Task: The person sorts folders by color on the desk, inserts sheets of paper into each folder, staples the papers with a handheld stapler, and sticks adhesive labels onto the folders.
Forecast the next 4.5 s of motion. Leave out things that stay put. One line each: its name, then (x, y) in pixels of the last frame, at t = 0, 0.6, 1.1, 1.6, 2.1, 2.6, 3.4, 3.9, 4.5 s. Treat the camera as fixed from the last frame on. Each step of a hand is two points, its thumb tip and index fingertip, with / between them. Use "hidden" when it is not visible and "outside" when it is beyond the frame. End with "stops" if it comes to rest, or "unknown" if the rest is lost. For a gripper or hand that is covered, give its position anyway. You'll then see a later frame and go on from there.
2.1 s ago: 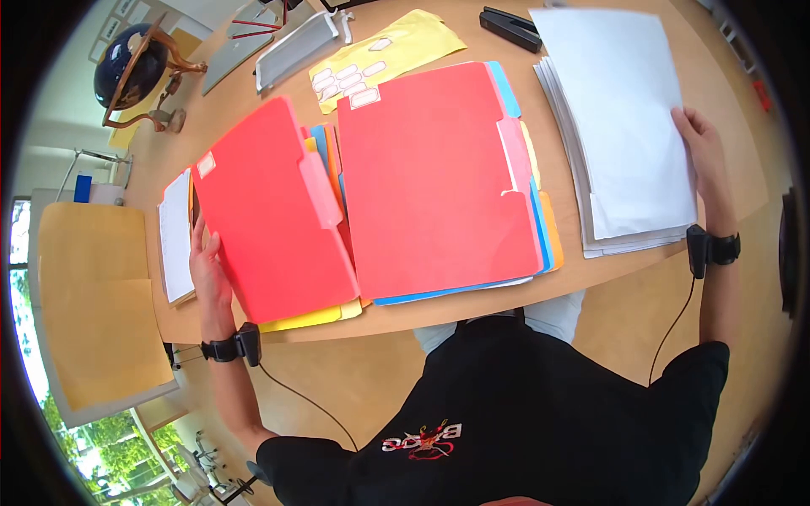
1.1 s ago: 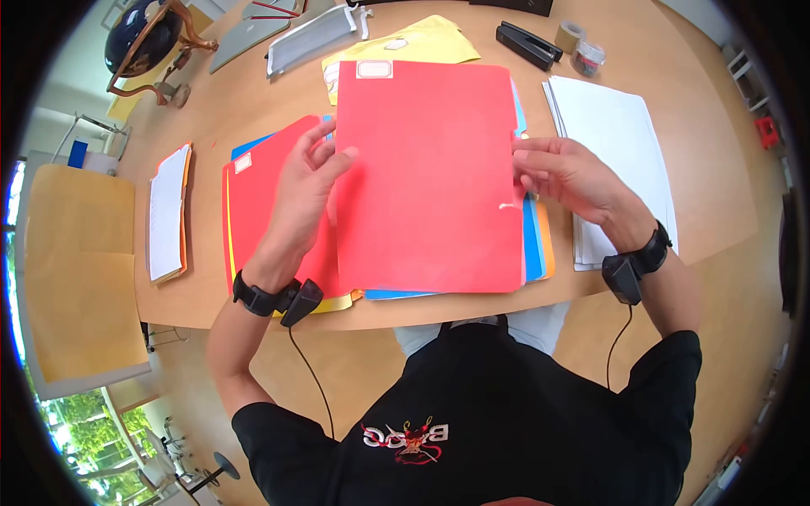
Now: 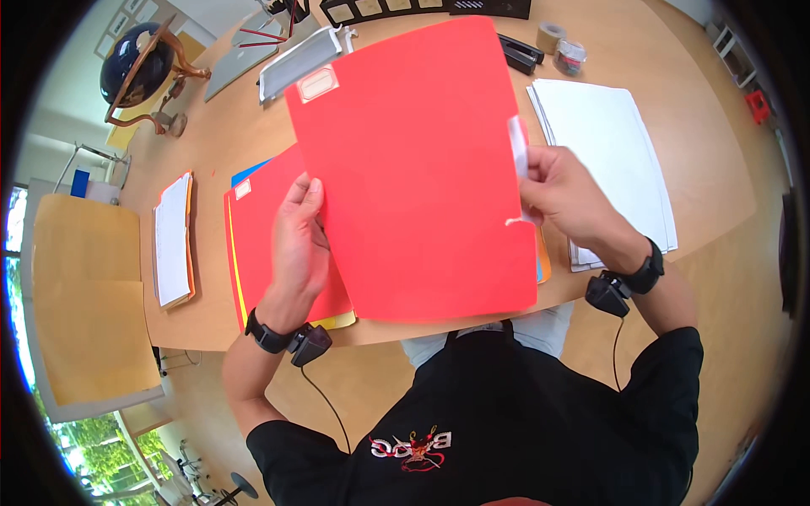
red labeled folder with torn tab: (415, 177) (278, 242) (272, 247) (272, 247) (272, 247) (272, 247) (272, 247) hidden hidden
blue folder with label: hidden (438, 200) (438, 200) (438, 200) (439, 200) (423, 191) (377, 200) (283, 215) (251, 266)
white paper sheet: (518, 149) (610, 162) (614, 171) (618, 176) (618, 176) (618, 176) (618, 176) hidden hidden
white paper sheet: hidden hidden hidden hidden hidden hidden (475, 221) (578, 117) (597, 170)
left hand: (310, 182)/(323, 169) (217, 249)/(224, 240) (263, 220)/(252, 204) (354, 186)/(343, 166) (350, 178)/(347, 166) (341, 146)/(360, 142) (279, 167)/(305, 156) (216, 198)/(229, 188) (247, 199)/(244, 186)
right hand: (502, 176)/(498, 182) (654, 162)/(652, 165) (656, 153)/(652, 156) (620, 149)/(613, 138) (505, 158)/(509, 135) (501, 145)/(492, 159) (521, 157)/(520, 155) (662, 124)/(655, 126) (629, 154)/(627, 141)

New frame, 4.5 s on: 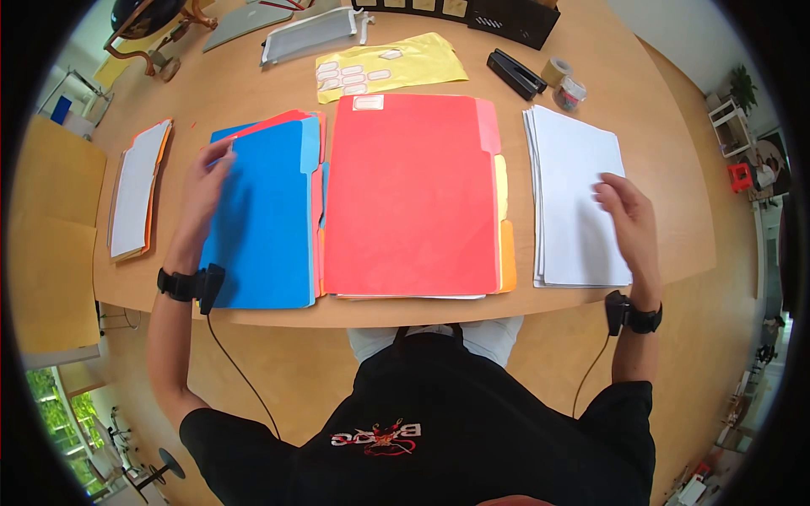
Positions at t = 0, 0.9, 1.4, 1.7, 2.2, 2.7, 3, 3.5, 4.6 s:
red folder with label and top tab: (413, 196) (414, 185) (425, 180) (374, 156) (248, 207) (238, 206) (238, 206) (238, 206) hidden
yellow folder with label and middle tab: hidden hidden hidden hidden (410, 196) (413, 195) (419, 187) (350, 146) (261, 290)
orange folder with label: (508, 256) (508, 256) (508, 256) (508, 256) (508, 256) (508, 256) (508, 256) (508, 256) (419, 195)
white paper sheet: hidden hidden hidden (530, 130) (584, 196) (582, 184) (582, 184) (582, 184) hidden
white paper sheet: hidden hidden hidden hidden hidden hidden hidden (546, 159) (583, 275)
left hand: (229, 155)/(228, 143) (338, 152)/(346, 138) (335, 148)/(360, 144) (259, 143)/(289, 135) (182, 186)/(192, 182) (352, 169)/(346, 162) (344, 148)/(339, 137) (228, 141)/(240, 127) (362, 177)/(351, 154)
right hand: (607, 190)/(606, 179) (505, 181)/(497, 166) (493, 194)/(490, 181) (569, 155)/(559, 157) (628, 200)/(628, 197) (503, 194)/(500, 176) (493, 188)/(477, 186) (592, 173)/(583, 164) (509, 197)/(499, 181)

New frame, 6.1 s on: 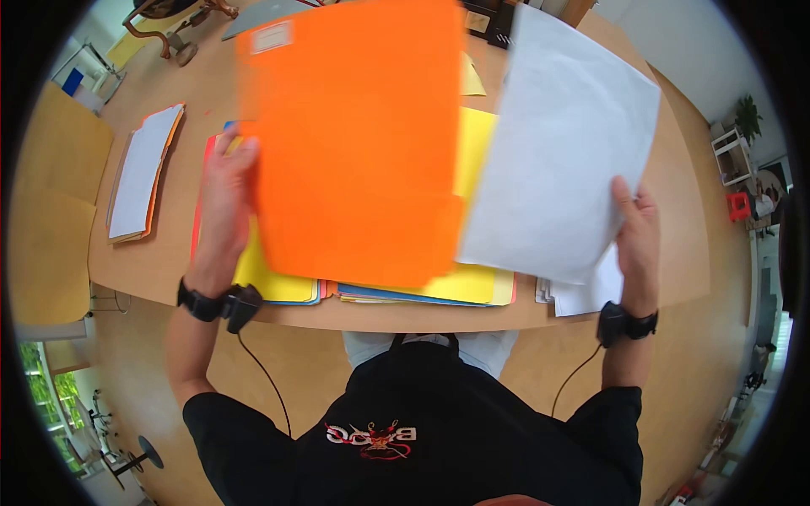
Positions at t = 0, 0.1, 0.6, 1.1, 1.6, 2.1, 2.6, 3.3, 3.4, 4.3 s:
orange folder with label: (354, 142) (303, 153) (272, 210) (257, 200) stops
yellow folder with label and bottom tab: (468, 164) (468, 164) (468, 164) (468, 164) (468, 164) (432, 201) (428, 197) (426, 197) (423, 194) (436, 181)
white paper sheet: (561, 149) (598, 167) (591, 223) (587, 228) (587, 228) (587, 221) (599, 233) (592, 207) stops
left hand: (256, 140)/(256, 121) (217, 147)/(213, 126) (224, 177)/(217, 157) (326, 170)/(324, 150) (373, 170)/(359, 144) (377, 158)/(368, 137) (367, 154)/(351, 141) (364, 160)/(352, 156) (366, 152)/(362, 148) (366, 137)/(382, 134)
right hand: (617, 181)/(606, 170) (643, 189)/(636, 179) (627, 216)/(628, 210) (630, 215)/(632, 208) (538, 207)/(567, 208) (542, 209)/(550, 213) (567, 177)/(570, 172) (501, 190)/(508, 175) (500, 190)/(508, 172) (506, 167)/(492, 165)

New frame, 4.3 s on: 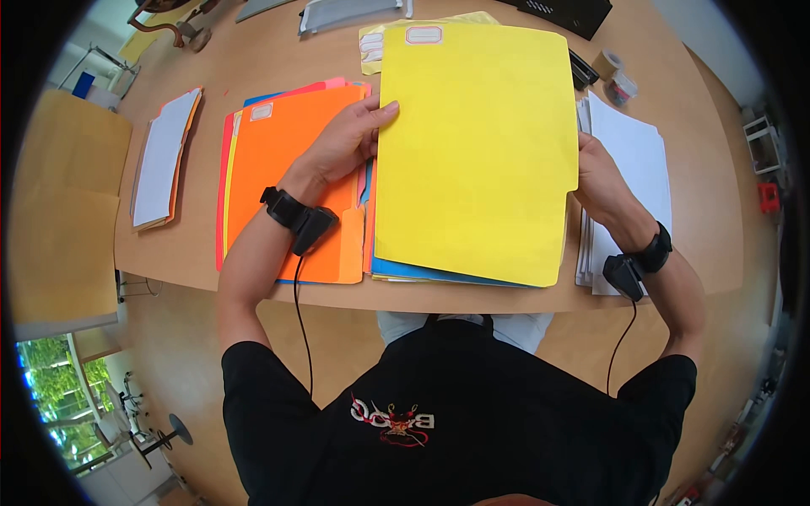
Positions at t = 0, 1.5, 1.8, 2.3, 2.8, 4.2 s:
yellow folder with label and bottom tab: (475, 154) (288, 177) (288, 177) (288, 177) (288, 177) hidden
blue folder with top tab: (411, 271) (467, 178) (474, 168) (346, 141) (289, 174) (289, 174)
red folder with bottom tab: (558, 259) (558, 259) (558, 259) (558, 259) (558, 259) (470, 156)
white paper sheet: hidden hidden hidden (623, 177) (634, 201) (634, 201)
left hand: (397, 108)/(414, 104) (414, 121)/(402, 105) (409, 102)/(411, 91) (246, 105)/(263, 98) (231, 152)/(216, 145) (397, 97)/(406, 95)
right hand: (547, 141)/(532, 138) (548, 143)/(543, 138) (547, 143)/(538, 148) (670, 154)/(656, 150) (672, 171)/(681, 169) (548, 145)/(567, 114)

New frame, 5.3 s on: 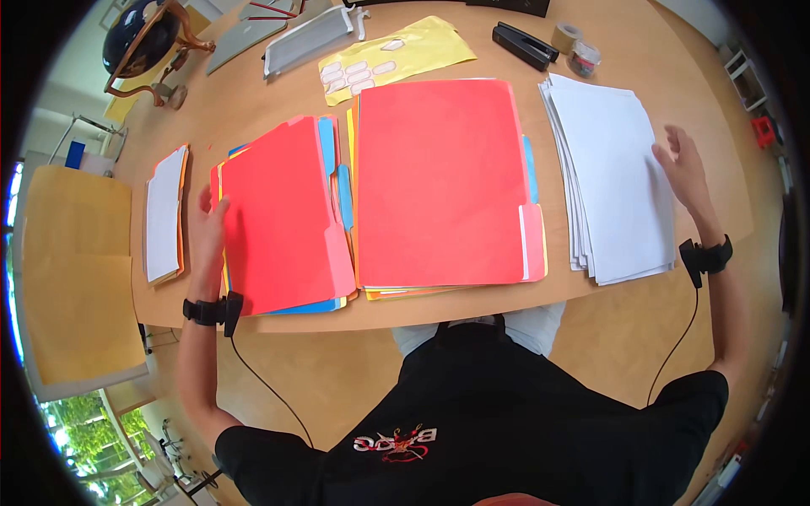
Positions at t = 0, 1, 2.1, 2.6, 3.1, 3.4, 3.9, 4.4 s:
red folder with bottom tab: (443, 185) (441, 172) (271, 216) (261, 218) (261, 218) (261, 218) hidden hidden
blue folder with middle tab: (530, 168) (530, 168) (530, 168) (530, 168) (428, 167) (400, 158) (262, 219) (269, 223)
white paper sheet: hidden hidden hidden hidden hidden (539, 148) (619, 170) (611, 166)
left hand: (223, 195)/(216, 187) (366, 145)/(381, 137) (212, 213)/(214, 208) (341, 164)/(337, 148) (347, 142)/(350, 137) (290, 139)/(309, 132) (201, 214)/(198, 203) (334, 165)/(334, 148)
right hand: (657, 140)/(659, 133) (527, 142)/(515, 151) (659, 154)/(661, 150) (541, 167)/(533, 149) (505, 158)/(503, 158) (555, 128)/(548, 125) (664, 151)/(656, 157) (559, 147)/(543, 139)

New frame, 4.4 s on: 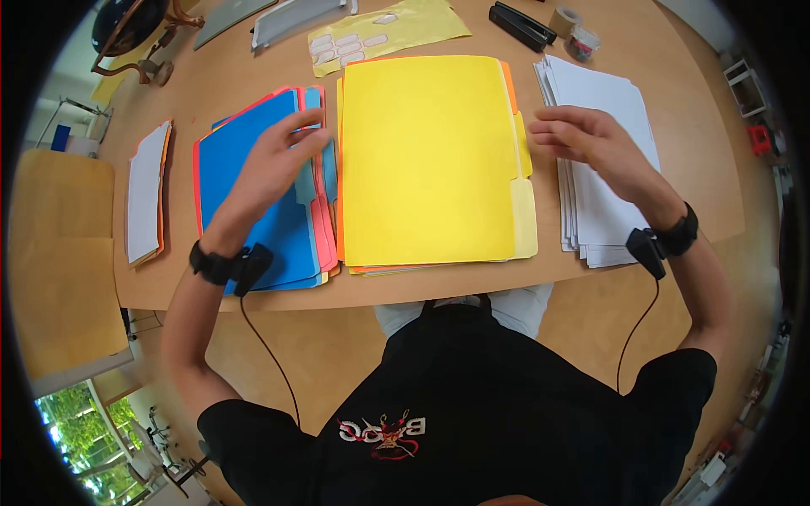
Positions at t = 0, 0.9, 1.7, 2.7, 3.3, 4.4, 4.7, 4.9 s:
plain yellow folder: (433, 162) (435, 140) (446, 124) (242, 154) (231, 185) stops
plain orange folder: hidden hidden (422, 156) (422, 156) (422, 156) (429, 151) (441, 137) (444, 132)
white paper sheet: hidden hidden hidden (625, 111) (628, 151) stops
left hand: (320, 134)/(321, 118) (356, 111)/(368, 103) (363, 110)/(373, 100) (171, 153)/(175, 138) (236, 141)/(237, 126) (369, 138)/(364, 131) (376, 119)/(390, 107) (378, 114)/(392, 98)
right hand: (558, 125)/(541, 117) (529, 122)/(513, 114) (548, 86)/(514, 88) (664, 124)/(651, 119) (619, 133)/(617, 115) (527, 160)/(518, 134) (538, 99)/(533, 80) (537, 87)/(519, 97)

